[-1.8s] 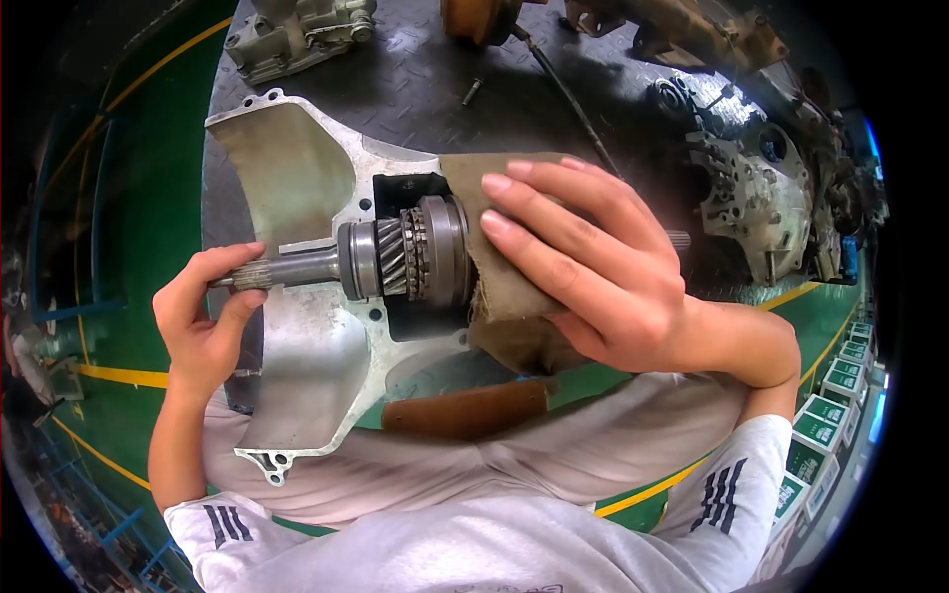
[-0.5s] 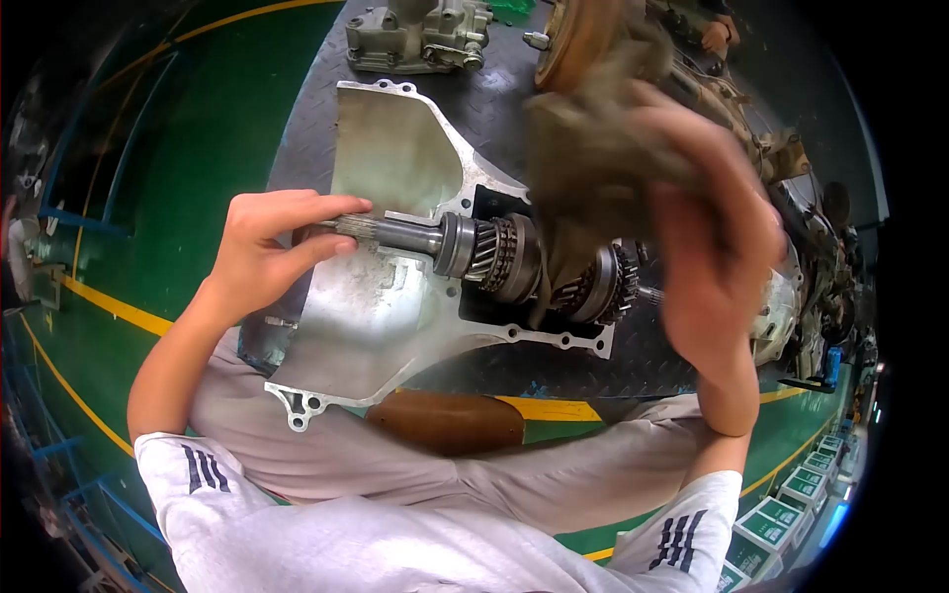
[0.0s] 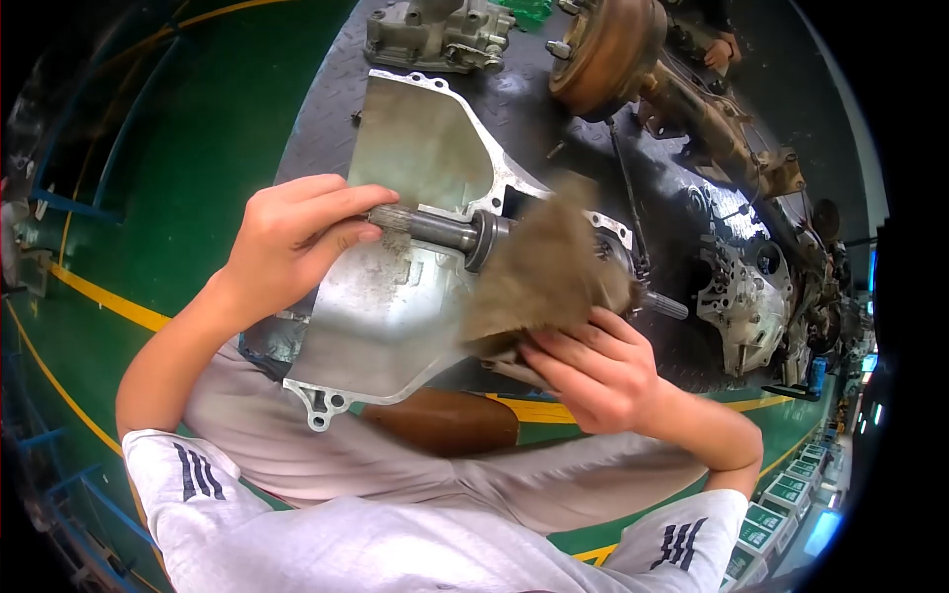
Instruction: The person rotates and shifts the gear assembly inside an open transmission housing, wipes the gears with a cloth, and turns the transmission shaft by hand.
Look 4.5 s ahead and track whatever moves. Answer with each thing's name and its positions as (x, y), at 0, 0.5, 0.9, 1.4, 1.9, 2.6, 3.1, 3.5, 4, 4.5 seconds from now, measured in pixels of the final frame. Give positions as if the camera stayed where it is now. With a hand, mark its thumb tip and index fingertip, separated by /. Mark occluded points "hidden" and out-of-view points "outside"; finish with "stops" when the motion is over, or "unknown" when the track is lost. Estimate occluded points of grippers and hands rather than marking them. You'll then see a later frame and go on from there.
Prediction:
olive-brown cloth: (541, 274) (571, 312) (491, 285) (660, 343) (659, 371) stops
steel transmission shaft with gears: (486, 242) (544, 249) (559, 258) (548, 265) (534, 265) (494, 269) (541, 265) stops
left hand: (363, 231)/(385, 197) (368, 234)/(387, 199) (358, 226)/(382, 197) (368, 228)/(386, 194) (373, 227)/(378, 189) (389, 232)/(361, 203) (378, 224)/(360, 203) stops
right hand: (557, 380)/(542, 357) (549, 383)/(528, 362) (516, 377)/(483, 340) (665, 383)/(670, 378) (681, 322)/(693, 296) (668, 336)/(662, 289) (634, 307)/(646, 300) (637, 318)/(642, 313) (637, 314)/(640, 305) (639, 298)/(649, 293)

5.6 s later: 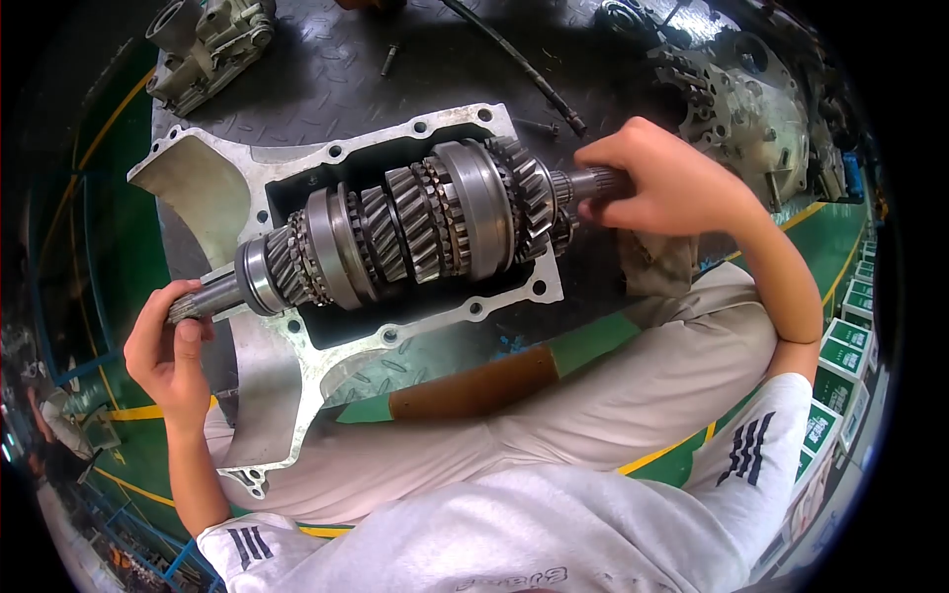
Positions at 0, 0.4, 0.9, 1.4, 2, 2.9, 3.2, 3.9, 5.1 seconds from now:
steel transmission shaft with gears: (383, 234) (384, 233) (384, 234) (383, 233) (391, 232) (375, 237) (403, 226) (399, 229) (389, 234)
right hand: (601, 208)/(600, 187) (585, 211)/(607, 201) (593, 197)/(596, 189) (598, 188)/(591, 173) (593, 234)/(553, 115) (498, 275)/(421, 147) (574, 243)/(498, 96) (603, 187)/(613, 177) (594, 187)/(597, 171)

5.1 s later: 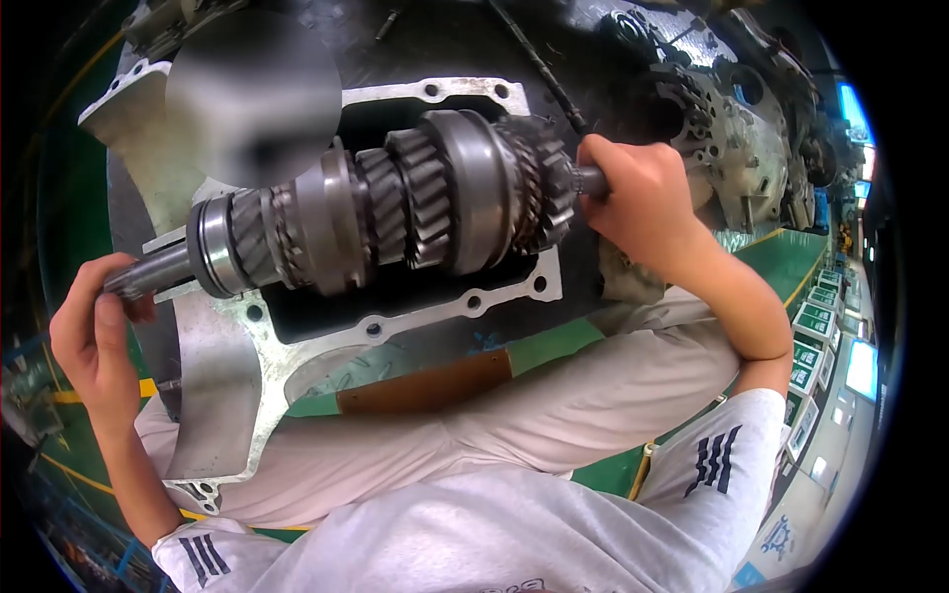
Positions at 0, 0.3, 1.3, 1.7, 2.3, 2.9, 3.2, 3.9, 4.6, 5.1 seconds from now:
steel transmission shaft with gears: (378, 208) (354, 212) (347, 207) (339, 209) (348, 206) (399, 200) (404, 199) (352, 209) (397, 191) (444, 177)
left hand: (108, 290)/(130, 264) (92, 283)/(129, 271) (143, 284)/(128, 257) (97, 267)/(106, 245) (113, 278)/(116, 253) (443, 294)/(509, 64) (462, 268)/(522, 97) (318, 303)/(331, 125) unknown
right hand: (590, 187)/(597, 171) (596, 223)/(608, 206) (604, 207)/(603, 173) (583, 191)/(591, 180) (610, 185)/(615, 170) (593, 189)/(606, 169) (586, 184)/(606, 175) (587, 188)/(604, 172) (594, 179)/(600, 159) (599, 195)/(598, 179)

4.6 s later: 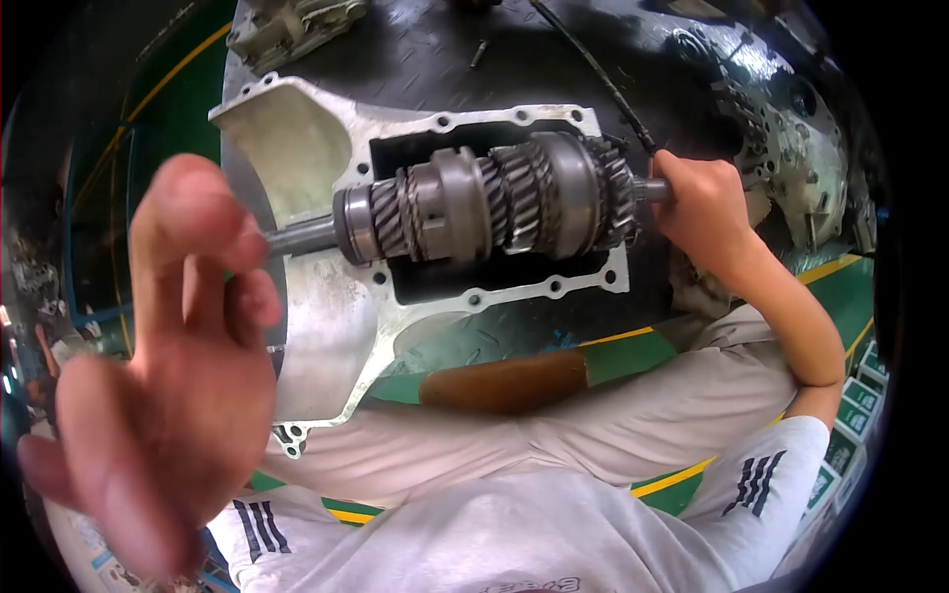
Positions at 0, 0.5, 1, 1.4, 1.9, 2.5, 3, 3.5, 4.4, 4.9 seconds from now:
steel transmission shaft with gears: (492, 200) (533, 190) (501, 199) (504, 198) (518, 204) (505, 205) (503, 198) (509, 207) (511, 195) (511, 196)
left hand: (45, 505)/(122, 539) (96, 457)/(102, 502) (160, 432)/(114, 262) (165, 295)/(195, 244) (251, 266)/(249, 232) (255, 260)/(253, 227) (255, 253)/(255, 218) (257, 262)/(254, 227) stops
right hand: (661, 194)/(665, 175) (664, 208)/(662, 194) (605, 252)/(593, 99) (566, 264)/(539, 118) (688, 215)/(654, 138) (661, 202)/(664, 187) (662, 197)/(669, 191) (663, 212)/(661, 196) (664, 203)/(665, 191) (671, 213)/(680, 197)

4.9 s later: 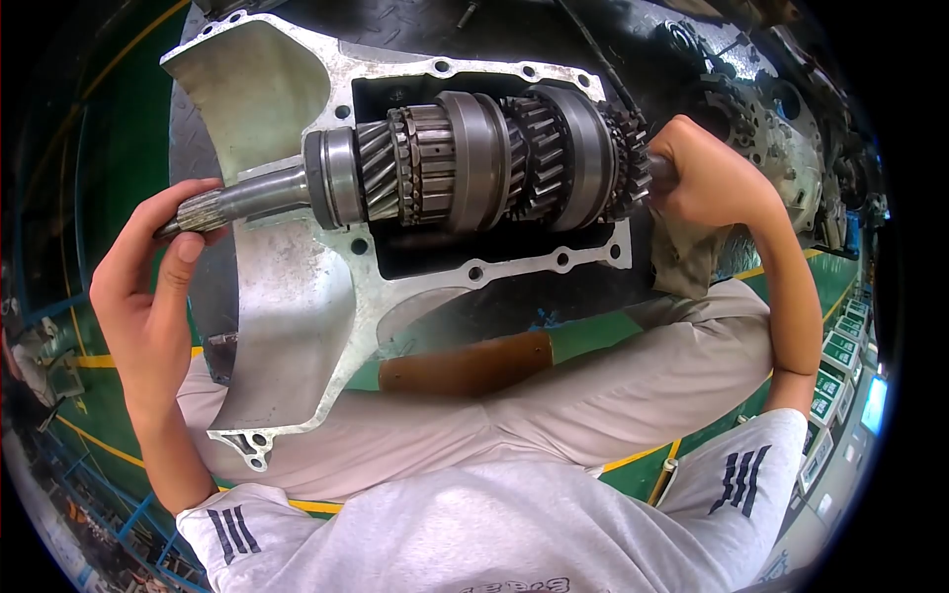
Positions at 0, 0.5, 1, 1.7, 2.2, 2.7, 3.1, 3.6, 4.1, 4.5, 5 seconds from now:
steel transmission shaft with gears: (507, 160) (502, 163) (502, 169) (497, 162) (477, 165) (472, 159) (459, 159) stops
left hand: (202, 229)/(200, 192) (202, 229)/(201, 189) (208, 236)/(199, 189) (198, 226)/(206, 183) (206, 218)/(168, 136) (437, 223)/(488, 79) (419, 223)/(462, 87) (423, 227)/(444, 89) (466, 231)/(437, 93) (465, 228)/(482, 77) (449, 218)/(455, 96)
right hand: (663, 193)/(674, 178) (663, 229)/(669, 203) (639, 165)/(647, 158) (653, 197)/(657, 198) (652, 179)/(634, 160) (659, 170)/(636, 137) (653, 185)/(644, 177) (654, 183)/(639, 156) (643, 178)/(645, 141) (653, 196)/(660, 188) (654, 201)/(666, 188)

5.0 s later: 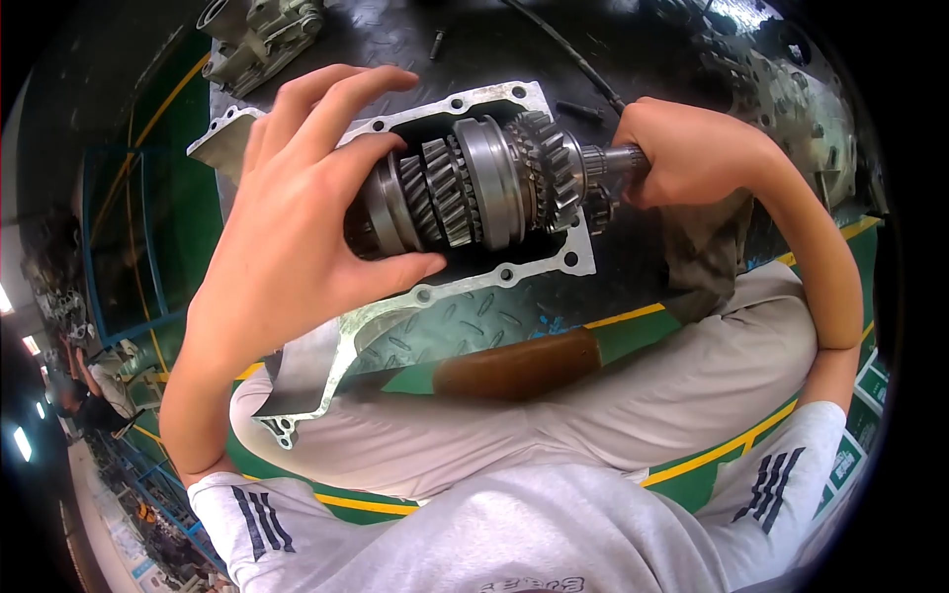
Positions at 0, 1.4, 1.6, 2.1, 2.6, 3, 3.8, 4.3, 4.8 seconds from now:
left hand: (400, 252)/(384, 152) (396, 252)/(382, 115) (371, 264)/(364, 152) (382, 263)/(382, 146) (375, 262)/(385, 142) (382, 265)/(374, 147) (392, 264)/(393, 139) (389, 257)/(390, 151) (379, 259)/(379, 149)
right hand: (643, 192)/(656, 176) (637, 190)/(649, 174) (637, 189)/(649, 173) (640, 189)/(653, 172) (641, 189)/(653, 174) (633, 174)/(639, 156) (631, 160)/(641, 155) (630, 171)/(628, 146) (630, 175)/(631, 157)

